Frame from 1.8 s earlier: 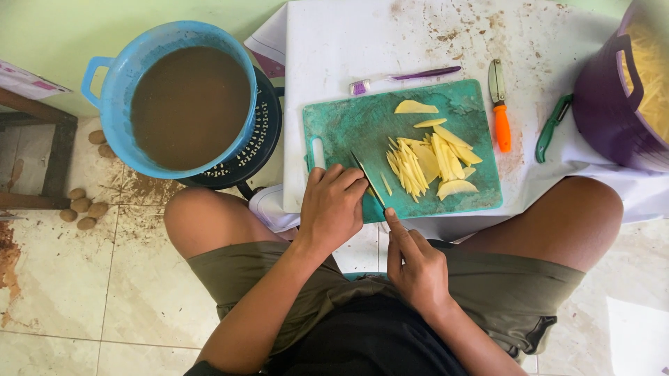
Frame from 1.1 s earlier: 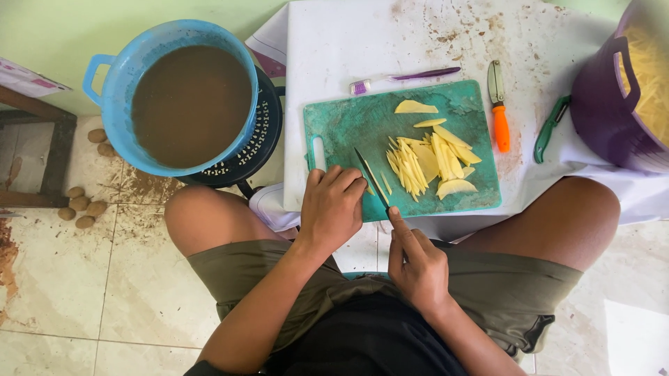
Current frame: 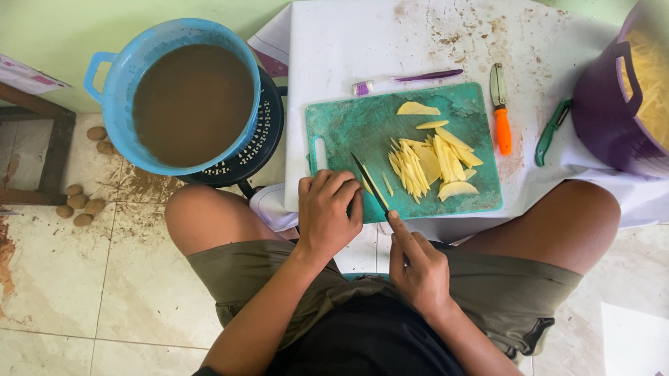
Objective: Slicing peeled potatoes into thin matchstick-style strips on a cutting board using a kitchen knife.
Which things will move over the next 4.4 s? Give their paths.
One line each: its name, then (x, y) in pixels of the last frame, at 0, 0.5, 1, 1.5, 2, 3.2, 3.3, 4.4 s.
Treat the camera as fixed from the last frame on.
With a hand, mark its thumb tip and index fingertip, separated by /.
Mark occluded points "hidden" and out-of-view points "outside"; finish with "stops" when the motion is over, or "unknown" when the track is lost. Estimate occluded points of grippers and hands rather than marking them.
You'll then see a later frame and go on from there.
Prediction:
kitchen knife with black handle: (379, 200) (379, 201) (399, 200) (400, 196) (398, 200) (398, 199) (406, 195) (484, 184)
potato slice: (367, 185) (369, 187) (393, 186) (393, 184) (392, 188) hidden hidden hidden
left hand: (356, 191)/(358, 188) (360, 192)/(361, 187) (360, 189)/(361, 188) (380, 200)/(390, 184) (390, 210)/(397, 188) (353, 207)/(361, 173) (355, 205)/(363, 173) (448, 137)/(445, 137)
right hand: (401, 241)/(393, 212) (398, 239)/(388, 210) (419, 237)/(411, 212) (415, 229)/(401, 212) (417, 229)/(397, 214) (416, 236)/(415, 211) (422, 229)/(423, 204) (486, 223)/(497, 201)

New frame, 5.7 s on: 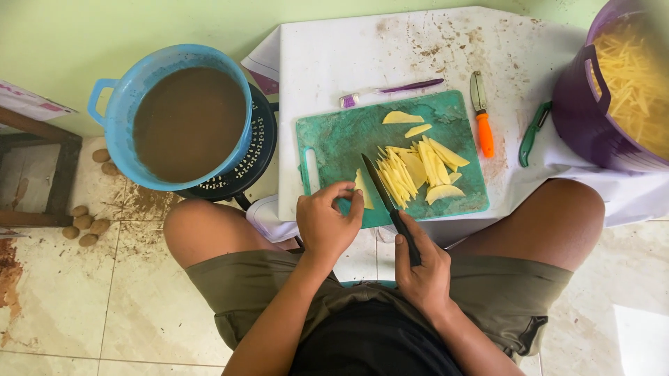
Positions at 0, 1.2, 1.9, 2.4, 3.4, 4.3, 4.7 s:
right hand: (400, 242)/(404, 214) (397, 250)/(389, 221) (401, 245)/(394, 216) (411, 243)/(404, 217) (397, 246)/(388, 217) stops

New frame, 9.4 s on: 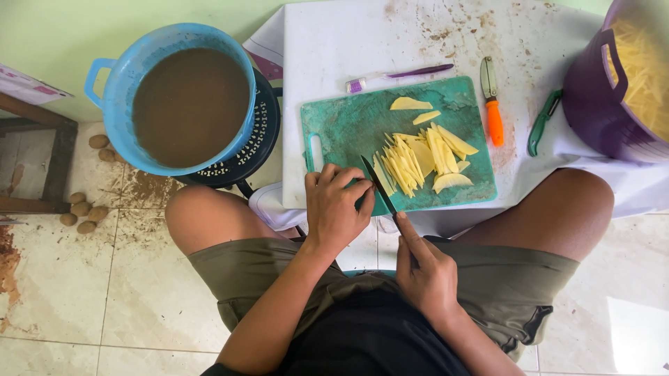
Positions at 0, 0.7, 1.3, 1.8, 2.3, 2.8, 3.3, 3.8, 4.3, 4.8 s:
kitchen knife with black handle: (388, 203) (426, 220) (485, 219) (485, 215) (473, 214) (469, 215) (398, 215) (423, 198) (446, 193) (433, 198)
potato slice: (458, 141) (458, 141) (458, 141) (435, 127) (407, 110) (416, 111) (344, 144) (350, 136) (381, 127) (399, 118)
thin potato slice: hidden hidden hidden hidden hidden hidden (367, 166) (372, 150) (389, 143) (407, 136)
left hand: (368, 188)/(368, 184) (370, 179)/(371, 175) (431, 140)/(443, 136) (460, 143)/(454, 152) (418, 105)/(420, 100) (420, 119)/(417, 111) (343, 154)/(336, 131) (350, 144)/(343, 125) (382, 134)/(375, 115) (398, 122)/(389, 101)
right hand: (407, 242)/(401, 214) (446, 270)/(448, 244) (482, 263)/(502, 240) (483, 262)/(501, 235) (474, 259)/(491, 233) (471, 258)/(485, 233) (423, 252)/(411, 227) (442, 237)/(433, 208) (456, 240)/(465, 210) (441, 234)/(447, 205)

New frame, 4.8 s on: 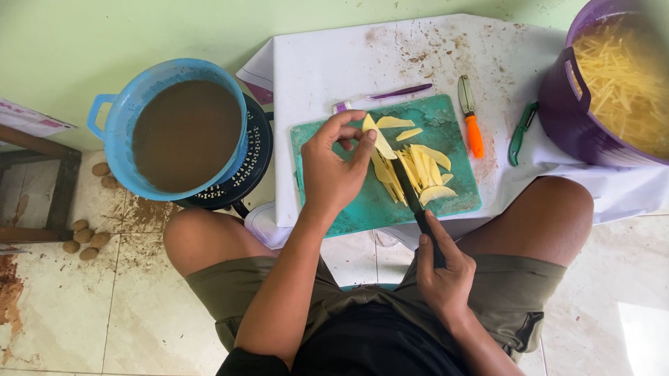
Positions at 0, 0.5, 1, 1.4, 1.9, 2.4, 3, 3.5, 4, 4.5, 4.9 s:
kitchen knife with black handle: (416, 207) (387, 209) (435, 196) (417, 198) (373, 210) (373, 212) (368, 205) (385, 206) (371, 212) stops
potato slice: (374, 134) (348, 190) (353, 189) (354, 189) (359, 190) (359, 190) (359, 192) (358, 189) (357, 191) (361, 193) (357, 189)
thin potato slice: (386, 149) (377, 162) stops
left hand: (374, 137)/(365, 119) (342, 194)/(338, 174) (348, 200)/(351, 191) (347, 198)/(352, 191) (351, 195)/(354, 186) stops
right hand: (426, 241)/(430, 214) (401, 250)/(402, 220) (448, 228)/(449, 201) (430, 239)/(434, 213) (390, 248)/(384, 219) (391, 249)/(381, 219) (386, 244)/(378, 213) (401, 247)/(395, 218) (390, 251)/(380, 221) stops

